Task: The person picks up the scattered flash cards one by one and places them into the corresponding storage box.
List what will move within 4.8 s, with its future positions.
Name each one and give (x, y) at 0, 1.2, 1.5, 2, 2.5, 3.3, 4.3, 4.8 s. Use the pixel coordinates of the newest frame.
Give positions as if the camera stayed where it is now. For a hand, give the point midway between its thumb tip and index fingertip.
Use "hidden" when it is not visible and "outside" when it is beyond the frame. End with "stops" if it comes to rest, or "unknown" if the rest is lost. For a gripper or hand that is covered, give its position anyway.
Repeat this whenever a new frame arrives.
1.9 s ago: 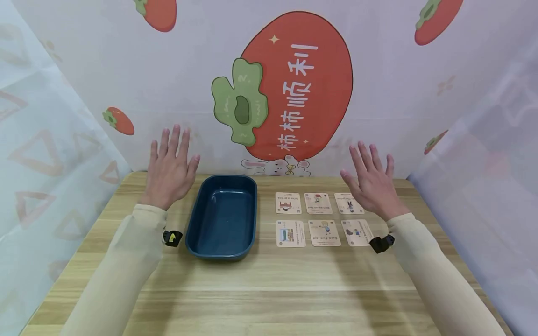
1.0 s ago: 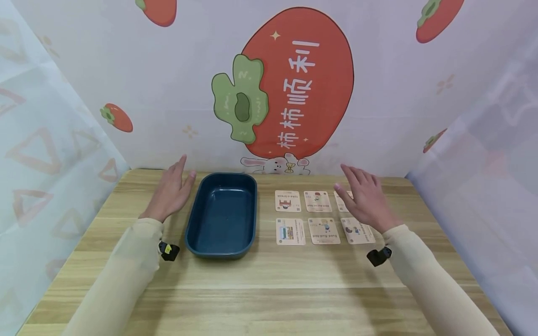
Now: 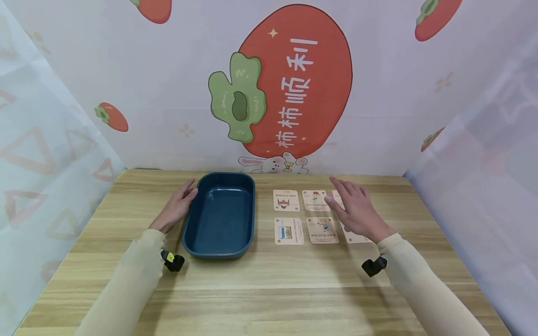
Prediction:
right hand: (330, 188) (327, 194) (329, 195) (345, 196) (366, 197) (357, 224) (357, 229) (359, 230)

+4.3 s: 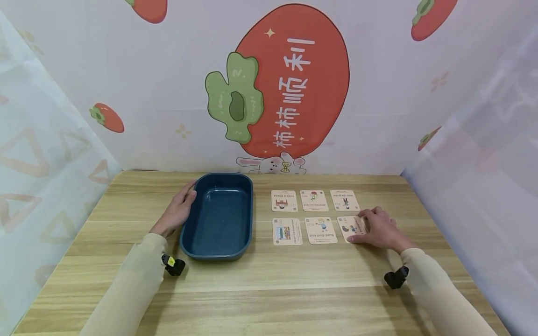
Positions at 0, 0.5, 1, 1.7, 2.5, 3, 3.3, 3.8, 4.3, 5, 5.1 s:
flash card with a child and brown object: (354, 229) (353, 228) (353, 229) (355, 229) (356, 225) (357, 220) (361, 223) (359, 219) (354, 206) (332, 191) (328, 190)
right hand: (355, 228) (357, 229) (357, 231) (360, 227) (363, 220) (364, 216) (366, 214) (364, 211) (360, 200) (337, 184) (332, 183)

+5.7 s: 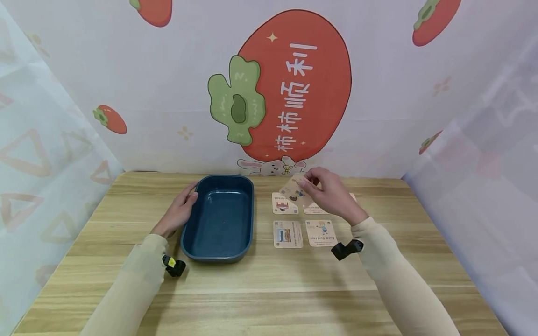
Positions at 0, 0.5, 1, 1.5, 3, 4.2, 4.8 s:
flash card with a child and brown object: (298, 189) (268, 190) (248, 194) (241, 201) (231, 219) stops
right hand: (301, 185) (271, 185) (250, 188) (242, 195) (242, 201) (307, 197) (337, 199)

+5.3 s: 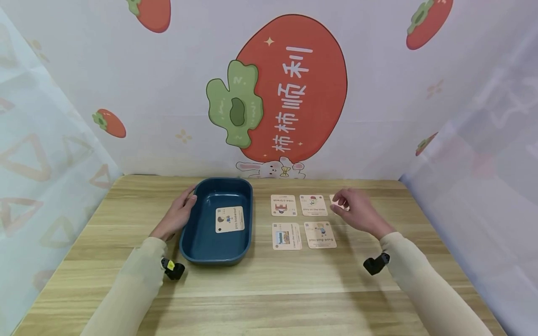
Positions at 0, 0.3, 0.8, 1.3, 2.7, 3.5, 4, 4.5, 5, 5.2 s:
flash card with a blond child in blue: (319, 235) (319, 235) (320, 235) (320, 235) (323, 228) (327, 207) (318, 202) (299, 195) (283, 194) (278, 193)
right hand: (334, 207) (330, 217) (325, 234) (328, 235) (336, 225) (340, 206) (329, 201) (312, 193) (295, 190) (290, 190)

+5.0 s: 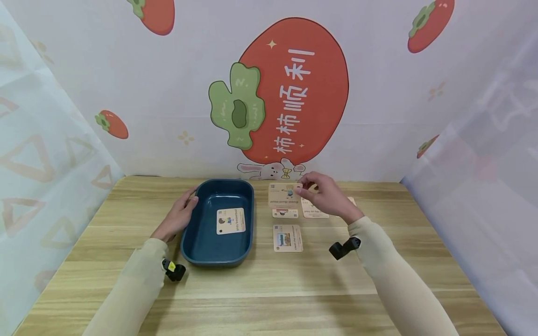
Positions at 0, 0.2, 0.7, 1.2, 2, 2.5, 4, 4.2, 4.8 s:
flash card with a blond child in blue: (285, 195) (280, 194) (267, 195) (255, 194) (245, 205) (245, 209) (245, 216) (244, 216) (240, 218)
right hand: (296, 192) (292, 191) (279, 191) (266, 191) (255, 200) (251, 204) (252, 213) (250, 216) (244, 220)

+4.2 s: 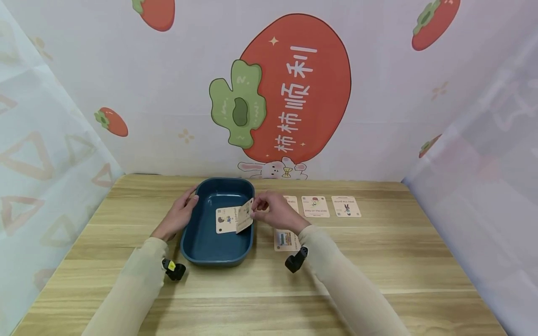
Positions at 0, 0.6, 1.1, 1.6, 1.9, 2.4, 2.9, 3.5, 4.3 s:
flash card with a blond child in blue: (245, 216) (240, 218) (232, 222) stops
right hand: (251, 215) (244, 219) (243, 218) (253, 213) (264, 212) (279, 214) (290, 217) (294, 233) (296, 239)

